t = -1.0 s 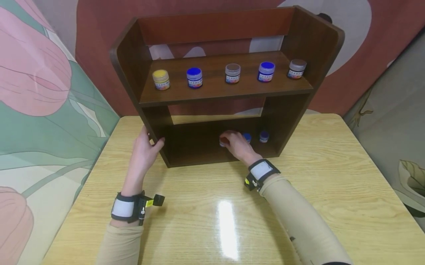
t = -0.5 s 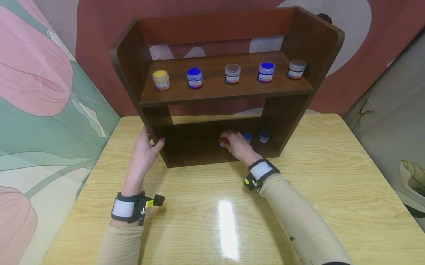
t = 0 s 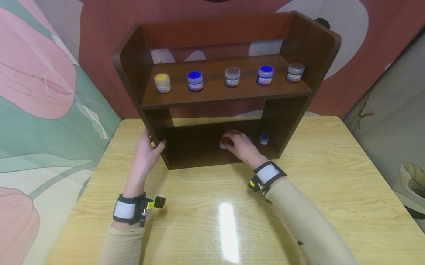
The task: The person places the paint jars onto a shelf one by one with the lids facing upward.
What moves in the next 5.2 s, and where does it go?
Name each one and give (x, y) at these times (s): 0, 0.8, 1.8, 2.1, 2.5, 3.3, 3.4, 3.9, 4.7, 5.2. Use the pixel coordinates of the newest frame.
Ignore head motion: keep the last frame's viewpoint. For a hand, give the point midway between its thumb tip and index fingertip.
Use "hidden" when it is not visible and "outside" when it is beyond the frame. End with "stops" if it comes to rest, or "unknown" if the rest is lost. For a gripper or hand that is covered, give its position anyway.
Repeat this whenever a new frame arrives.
small green paint jar: hidden (270, 195) (270, 195) (270, 195) (269, 194) (263, 186) (263, 185) (261, 183) stops
right hand: (226, 141) (239, 145) (261, 183) (264, 194) (266, 200) (263, 188) (262, 186) (261, 184) stops

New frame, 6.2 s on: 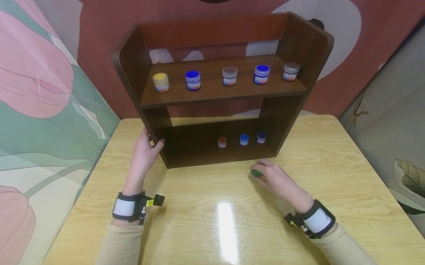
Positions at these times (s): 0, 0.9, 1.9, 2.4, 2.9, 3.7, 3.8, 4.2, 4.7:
small green paint jar: (256, 174) (245, 160) (226, 148) (216, 145) (210, 144) (204, 143) (204, 143) (201, 144) (200, 144)
right hand: (254, 174) (244, 160) (225, 147) (215, 144) (209, 143) (204, 143) (203, 143) (202, 143) (200, 143)

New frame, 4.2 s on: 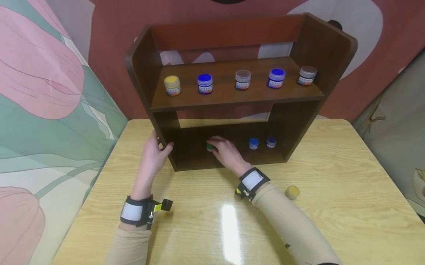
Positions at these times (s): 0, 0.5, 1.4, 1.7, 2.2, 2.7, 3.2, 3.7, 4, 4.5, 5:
right hand: (210, 146) (208, 146) (209, 147) (209, 146) (209, 145) (212, 145) (222, 152) (245, 159) (261, 169) (283, 183) (288, 194)

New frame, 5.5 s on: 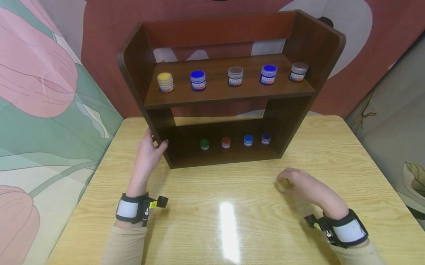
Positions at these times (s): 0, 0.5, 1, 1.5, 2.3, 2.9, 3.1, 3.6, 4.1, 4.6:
small ochre yellow paint jar: (284, 184) (279, 177) (272, 170) (263, 163) (244, 159) (233, 154) (230, 153) (222, 150) (211, 146) (203, 145)
right hand: (283, 186) (278, 178) (272, 171) (263, 164) (243, 161) (233, 153) (230, 151) (221, 149) (210, 146) (202, 145)

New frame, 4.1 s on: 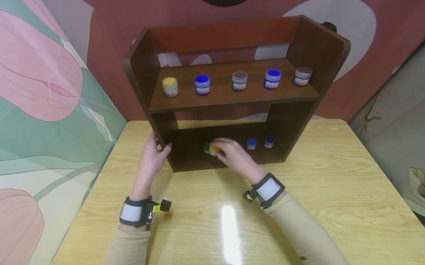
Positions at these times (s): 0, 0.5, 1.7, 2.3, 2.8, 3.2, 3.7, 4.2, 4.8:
small ochre yellow paint jar: (214, 149) (206, 148) (192, 151) (188, 153) stops
right hand: (214, 150) (206, 148) (192, 152) (187, 154) stops

